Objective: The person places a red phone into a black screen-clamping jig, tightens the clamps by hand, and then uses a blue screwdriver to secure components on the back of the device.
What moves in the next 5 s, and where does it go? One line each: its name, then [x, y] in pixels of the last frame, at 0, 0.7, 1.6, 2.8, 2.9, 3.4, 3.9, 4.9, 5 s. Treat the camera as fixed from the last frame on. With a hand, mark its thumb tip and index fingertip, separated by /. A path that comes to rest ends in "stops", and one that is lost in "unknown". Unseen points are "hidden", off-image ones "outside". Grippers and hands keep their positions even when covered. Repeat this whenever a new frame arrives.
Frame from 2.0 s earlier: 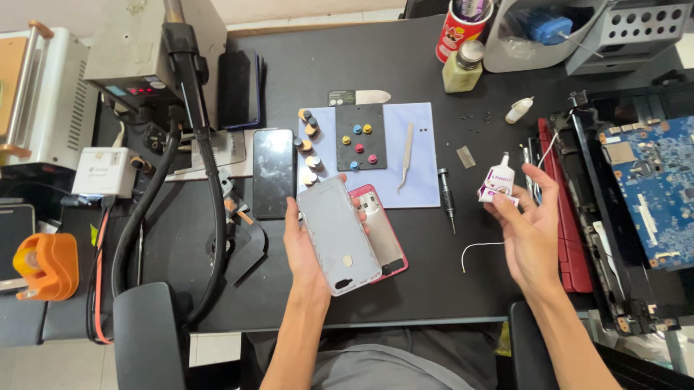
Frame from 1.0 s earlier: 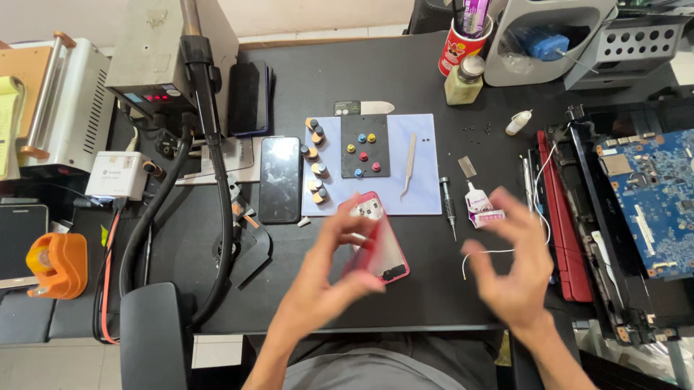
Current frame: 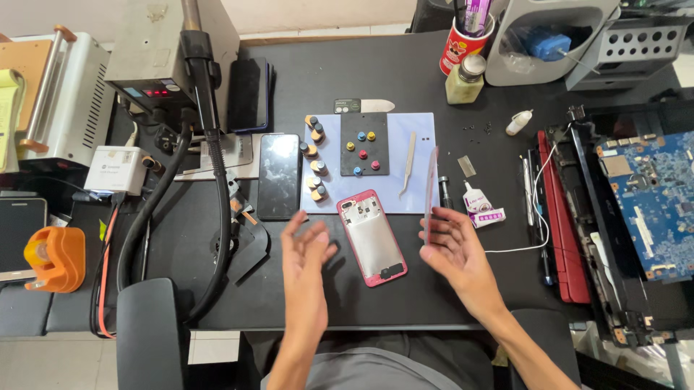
red phone back cover: [430, 196] [414, 200] [379, 242] [377, 244] [377, 244] [378, 244] [377, 243] [397, 251] [399, 253]
red phone body with black screen: [372, 238] [379, 244] [342, 239] [351, 248] [352, 247] [356, 248] [357, 246] [389, 252] [391, 253]
left hand: [325, 238]/[303, 212] [369, 242]/[365, 228] [348, 253]/[347, 216] [349, 251]/[353, 218] [351, 252]/[353, 218] [362, 248]/[358, 220] [367, 248]/[358, 218] [378, 240]/[389, 227] [380, 240]/[393, 228]
right hand: [425, 251]/[434, 210] [420, 241]/[425, 204] [385, 297]/[389, 249] [380, 301]/[384, 252] [380, 302]/[384, 253] [380, 301]/[384, 252] [379, 301]/[387, 251] [417, 285]/[429, 267] [417, 287]/[429, 269]

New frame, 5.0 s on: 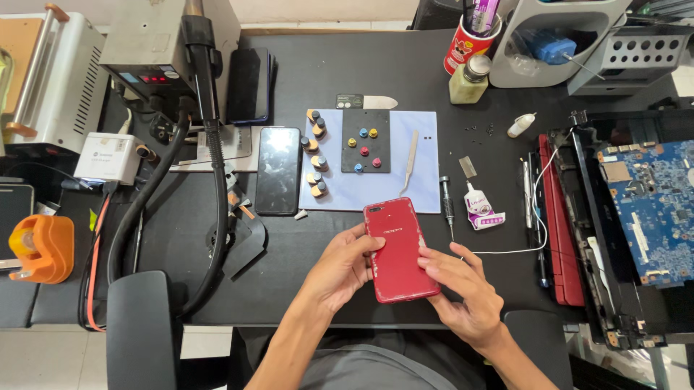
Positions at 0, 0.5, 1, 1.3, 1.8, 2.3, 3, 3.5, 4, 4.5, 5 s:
red phone back cover: [400, 250] [402, 256] [434, 257] [429, 270] [431, 279] [436, 299] [406, 271] [416, 283] [420, 284] [418, 256] hidden
red phone body with black screen: [400, 250] [402, 256] [427, 280] [418, 300] [426, 317] [411, 314] [394, 278] [403, 289] [407, 286] [398, 266] [313, 235]
left hand: [381, 237]/[394, 225] [386, 243]/[402, 232] [401, 279]/[388, 241] [418, 301]/[416, 273] [405, 301]/[416, 284] [390, 278]/[410, 264] [344, 250]/[354, 229] [352, 258]/[362, 232] [358, 262]/[363, 236] [357, 254]/[362, 228] [330, 238]/[332, 219]
right hand: [418, 285]/[431, 268] [425, 279]/[423, 274] [443, 275]/[442, 260] [440, 289]/[435, 276] [432, 307]/[438, 280] [412, 350]/[433, 271] [433, 332]/[448, 304] [425, 322]/[437, 294] [431, 314]/[439, 298] [431, 287]/[433, 274] [344, 243]/[344, 240]

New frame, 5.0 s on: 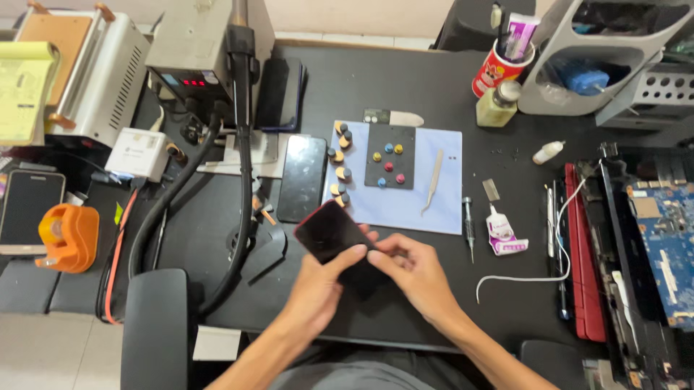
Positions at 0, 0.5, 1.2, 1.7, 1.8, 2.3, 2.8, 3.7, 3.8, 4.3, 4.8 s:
red phone body with black screen: [342, 246] [282, 232] [287, 229] [282, 229] [288, 239] [288, 258] [284, 271] [283, 272] [284, 273] [284, 268] [288, 258]
small gold clamp with black knob: [342, 199] [341, 211] [344, 245] [342, 242] [347, 243] [347, 242] [345, 242] [344, 243] [349, 242] [343, 241] [344, 241]
left hand: [360, 251]/[361, 232] [290, 227]/[299, 209] [296, 225]/[307, 210] [303, 233]/[307, 213] [308, 241]/[310, 222] [314, 254]/[316, 235] [312, 256]/[310, 237] [314, 259]/[314, 238] [316, 261]/[314, 239] [312, 256]/[313, 237] [316, 254]/[316, 236]
right hand: [372, 256]/[371, 253] [336, 218]/[336, 203] [344, 246]/[331, 232] [332, 252]/[341, 238] [342, 240]/[355, 248] [340, 253]/[355, 256] [344, 244]/[339, 262] [334, 250]/[348, 256] [346, 246]/[352, 268] [332, 252]/[346, 255] [343, 236]/[348, 266]

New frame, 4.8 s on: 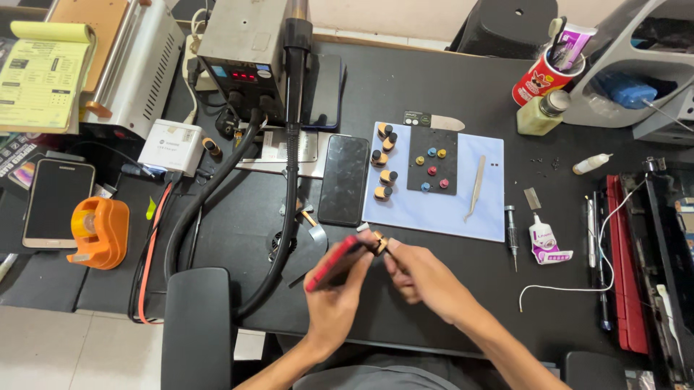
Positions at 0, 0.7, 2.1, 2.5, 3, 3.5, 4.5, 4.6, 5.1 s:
red phone body with black screen: [338, 263] [340, 243] [346, 246] [345, 241] [346, 238] [347, 242] [349, 246] [353, 248] [357, 261]
small gold clamp with black knob: [381, 245] [386, 244] [383, 269] [379, 253] [377, 257] [377, 261] [379, 268] [379, 267] [391, 288]
small gold clamp with black knob: [383, 192] [383, 192] [369, 234] [380, 240] [376, 239] [378, 244] [379, 247] [380, 249] [382, 252]
left hand: [367, 260]/[368, 241] [365, 250]/[366, 234] [354, 240]/[359, 225] [363, 250]/[364, 239] [364, 250]/[367, 239] [366, 252]/[370, 242] [367, 255]/[371, 247] [369, 258]/[372, 247] [370, 253]/[367, 238]
right hand: [392, 242]/[396, 272] [378, 255]/[380, 232] [383, 246]/[374, 226] [387, 228]/[393, 244] [388, 244]/[400, 245] [380, 251]/[396, 247] [385, 251]/[390, 266] [385, 245]/[392, 273] [386, 201]/[404, 178]

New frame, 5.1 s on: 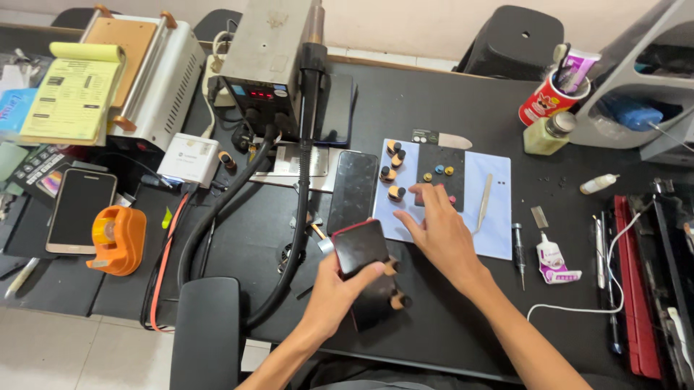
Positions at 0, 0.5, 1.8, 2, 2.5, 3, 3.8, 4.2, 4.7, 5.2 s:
red phone body with black screen: [367, 273] [376, 289] [370, 267] [368, 266] [366, 268] [366, 271] [370, 278] stops
small gold clamp with black knob: [399, 301] [399, 321] [385, 286] [385, 284] [385, 279] hidden hidden hidden hidden hidden
small gold clamp with black knob: [390, 265] [402, 289] [394, 275] hidden hidden hidden hidden hidden hidden hidden
small gold clamp with black knob: [396, 193] [394, 190] [401, 256] [399, 257] [396, 256] [396, 257] [400, 262] [400, 260] [397, 262] [395, 259]
left hand: [379, 266]/[376, 251] [383, 266]/[391, 250] [383, 271]/[385, 242] [383, 270]/[386, 241] [381, 272]/[381, 240] [381, 274]/[379, 239] stops
right hand: [395, 215]/[413, 193] [397, 199]/[407, 188] [413, 252]/[409, 275] [402, 272]/[418, 262] [405, 257]/[395, 284] [402, 276]/[407, 278] [400, 279]/[415, 263] [404, 271]/[412, 268] [410, 270]/[414, 276] [413, 260]/[408, 287]

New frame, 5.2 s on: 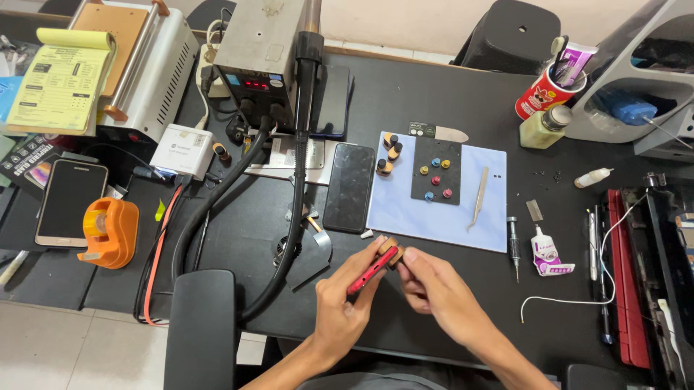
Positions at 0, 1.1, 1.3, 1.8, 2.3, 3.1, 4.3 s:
red phone body with black screen: [371, 272] [392, 296] [391, 295] [384, 288] [379, 229] [327, 227] [331, 233]
small gold clamp with black knob: hidden hidden hidden hidden [347, 202] [289, 214] [303, 251]
small gold clamp with black knob: hidden hidden hidden hidden [364, 238] [310, 246] [314, 263]
small gold clamp with black knob: [393, 252] hidden hidden hidden [380, 271] [331, 274] [325, 272]
small gold clamp with black knob: [384, 166] [384, 166] [384, 166] [384, 166] [384, 166] [384, 166] [370, 233]
left hand: [380, 273]/[379, 238] [388, 296]/[402, 253] [387, 297]/[402, 252] [390, 293]/[393, 245] [366, 257]/[311, 209] [350, 241]/[354, 217] [360, 250]/[354, 224]
right hand: [411, 254]/[405, 281] [398, 308]/[394, 291] [401, 303]/[399, 287] [402, 299]/[386, 279] [408, 250]/[412, 243] [399, 191]/[389, 181] [380, 240]/[380, 234]

